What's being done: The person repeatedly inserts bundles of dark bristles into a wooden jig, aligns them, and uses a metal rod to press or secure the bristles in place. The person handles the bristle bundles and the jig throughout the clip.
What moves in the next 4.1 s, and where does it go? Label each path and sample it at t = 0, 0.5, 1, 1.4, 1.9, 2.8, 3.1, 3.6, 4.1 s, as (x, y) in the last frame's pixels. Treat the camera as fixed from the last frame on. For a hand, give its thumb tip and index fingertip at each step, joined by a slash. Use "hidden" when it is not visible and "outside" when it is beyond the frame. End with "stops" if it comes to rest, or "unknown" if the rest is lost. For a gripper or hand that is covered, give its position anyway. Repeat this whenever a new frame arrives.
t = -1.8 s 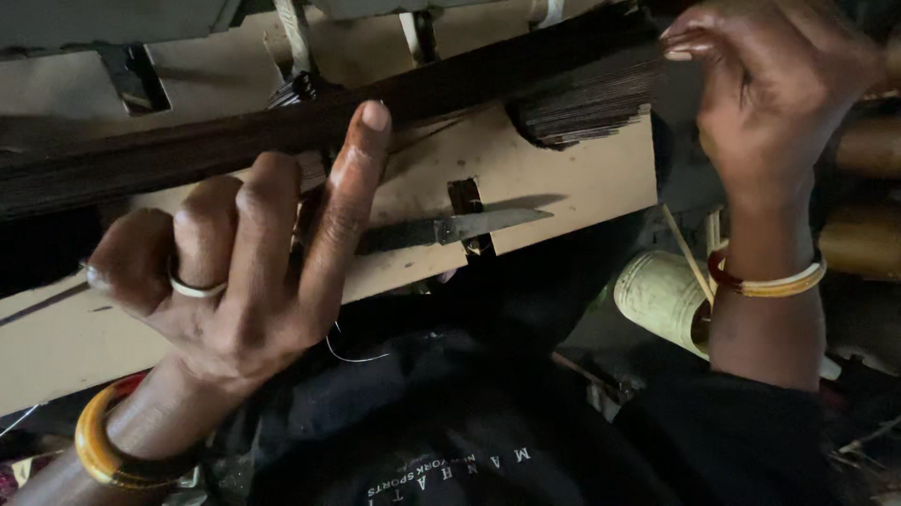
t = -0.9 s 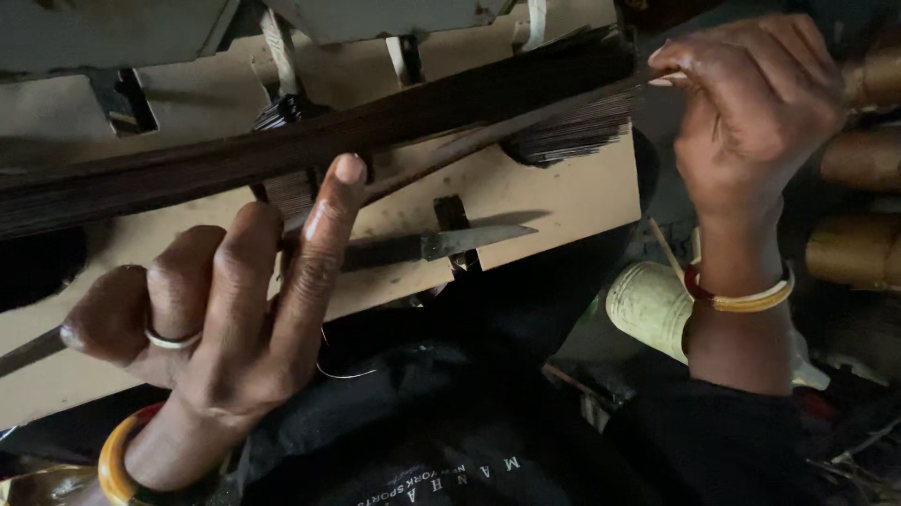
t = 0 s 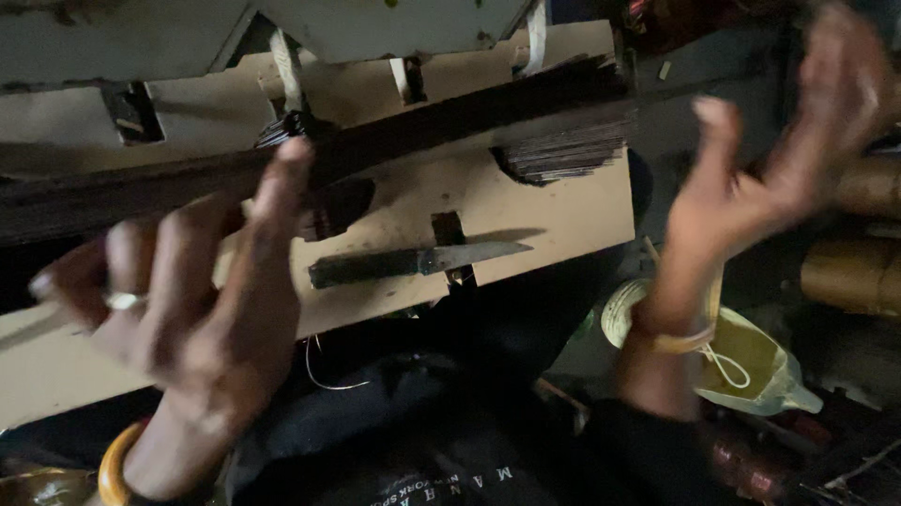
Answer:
thin grey metal lamination strip: (352, 176) (374, 184) (380, 180) (382, 179) (385, 172) (313, 172) (353, 167) (363, 161) (380, 144)
left hand: (261, 209)/(287, 148) (296, 228)/(287, 176) (296, 257)/(283, 195) (309, 255)/(287, 190) (325, 229)/(311, 169) (260, 187)/(248, 160) (254, 192)/(248, 201) (273, 190)/(256, 199) (274, 175)/(262, 160)
right hand: (698, 84)/(689, 64) (624, 129)/(624, 140) (620, 134)/(623, 159) (623, 132)/(622, 160) (619, 133)/(619, 151) (692, 82)/(688, 67) (672, 90)/(667, 83) (676, 87)/(669, 74) (663, 80)/(655, 65)

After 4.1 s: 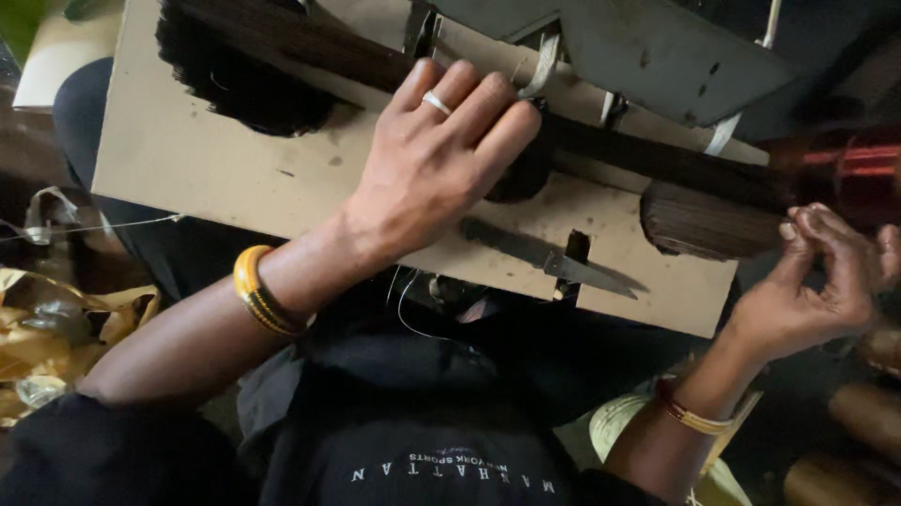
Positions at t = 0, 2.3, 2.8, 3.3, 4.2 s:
thin grey metal lamination strip: (556, 160) (492, 121) (492, 121) hidden hidden
thin grey metal lamination strip: hidden hidden outside outside (458, 167)
left hand: (497, 140)/(506, 124) (486, 41)/outside unknown
right hand: (804, 224)/(805, 209) (577, 59)/outside (593, 49)/outside (643, 74)/(697, 5) (531, 231)/(549, 224)

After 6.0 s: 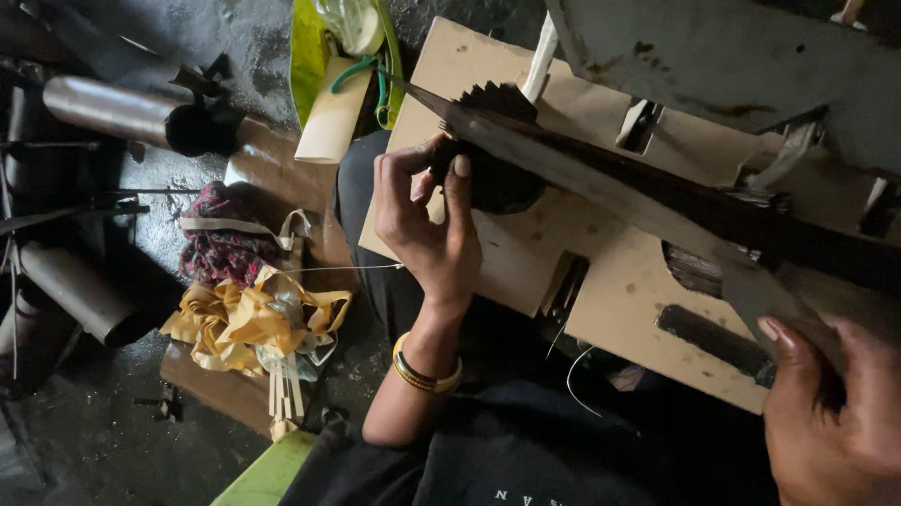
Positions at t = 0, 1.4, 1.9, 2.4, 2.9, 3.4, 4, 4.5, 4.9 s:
thin grey metal lamination strip: (746, 278) (735, 264) (731, 269) (736, 269) (725, 261) (734, 275) (737, 265) (751, 272) (762, 289)
left hand: (459, 154)/(440, 147) (460, 161)/(439, 153) (461, 163)/(441, 154) (465, 166)/(443, 151) (464, 165)/(442, 151) (465, 163)/(443, 154) (453, 133)/(432, 129) (451, 145)/(441, 150) (451, 148)/(439, 153)
right hand: (781, 335)/(817, 332) (764, 298)/(793, 294) (765, 313)/(786, 300) (766, 308)/(802, 301) (753, 296)/(779, 283) (762, 305)/(784, 289) (752, 288)/(791, 270) (776, 303)/(804, 283) (787, 313)/(823, 302)

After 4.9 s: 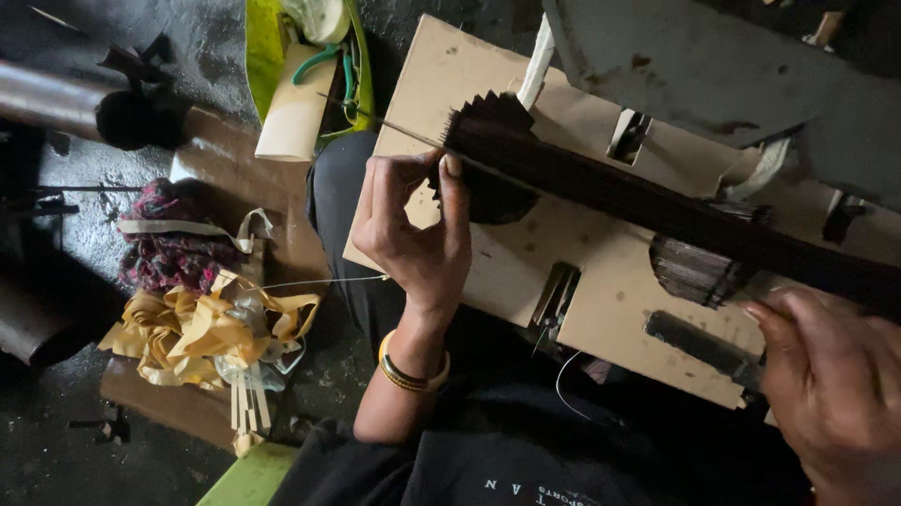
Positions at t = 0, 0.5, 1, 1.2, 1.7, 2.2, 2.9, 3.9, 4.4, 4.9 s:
thin grey metal lamination strip: (725, 288) (718, 252) (749, 267) (764, 276) (766, 268) (781, 263) (734, 242) (734, 242) (734, 242) hidden
thin grey metal lamination strip: hidden hidden hidden hidden hidden hidden hidden hidden (792, 72) outside
left hand: (444, 156)/(431, 162) (445, 146)/(414, 150) (456, 168)/(450, 144) (477, 167)/(465, 153) (501, 186)/(501, 164) (738, 271)/(786, 246) (631, 233)/(735, 143) unknown
right hand: (755, 314)/(787, 304) (759, 301)/(801, 286) (798, 296)/(848, 293) (824, 301)/(884, 300) (849, 293)/(900, 299) (846, 294)/(882, 302) (841, 303)/(870, 233) unknown

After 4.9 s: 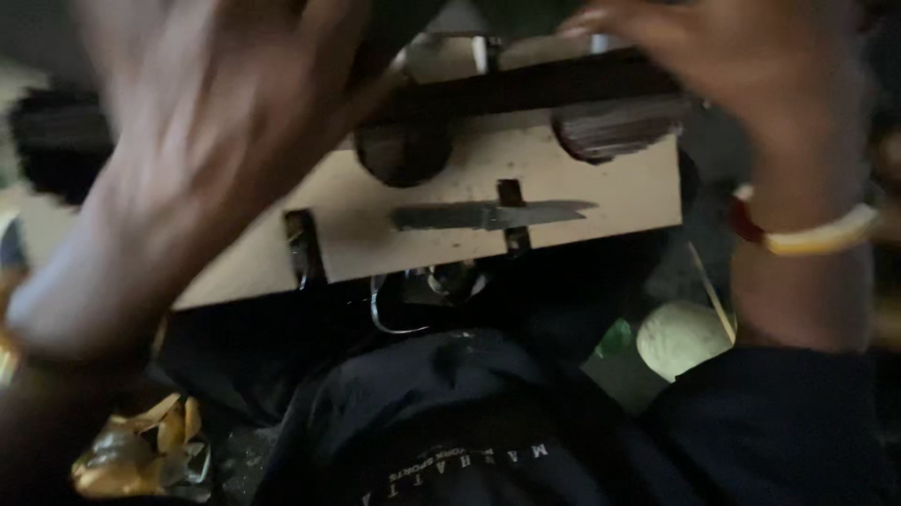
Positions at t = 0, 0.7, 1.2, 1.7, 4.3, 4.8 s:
thin grey metal lamination strip: (458, 11) (423, 141) (425, 127) (429, 137) hidden hidden
thin grey metal lamination strip: hidden hidden hidden hidden outside (461, 215)
left hand: (358, 76)/outside (411, 147)/(467, 111) (375, 126)/(379, 118) (374, 138)/(379, 124) (388, 25)/outside (383, 263)/(388, 221)
right hand: (612, 37)/(637, 18) (741, 76)/(717, 83) (719, 96)/(704, 82) (688, 106)/(681, 102) (524, 44)/outside (525, 238)/(530, 215)

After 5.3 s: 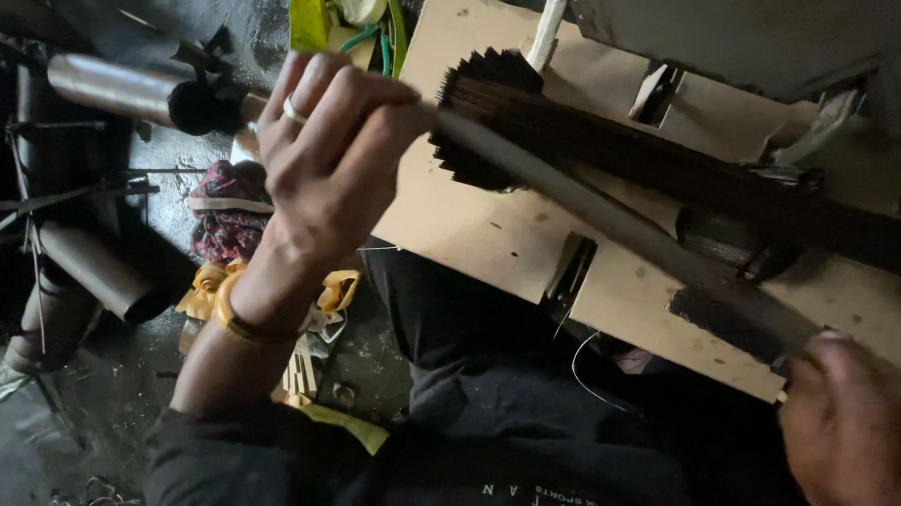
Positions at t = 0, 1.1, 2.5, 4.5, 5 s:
thin grey metal lamination strip: (746, 302) (755, 233) (815, 226) (769, 198) (769, 198)
left hand: (432, 123)/(417, 120) (400, 51)/(388, 53) (811, 193)/(879, 167) unknown
right hand: (805, 370)/(815, 362) (813, 275)/(839, 254) outside unknown

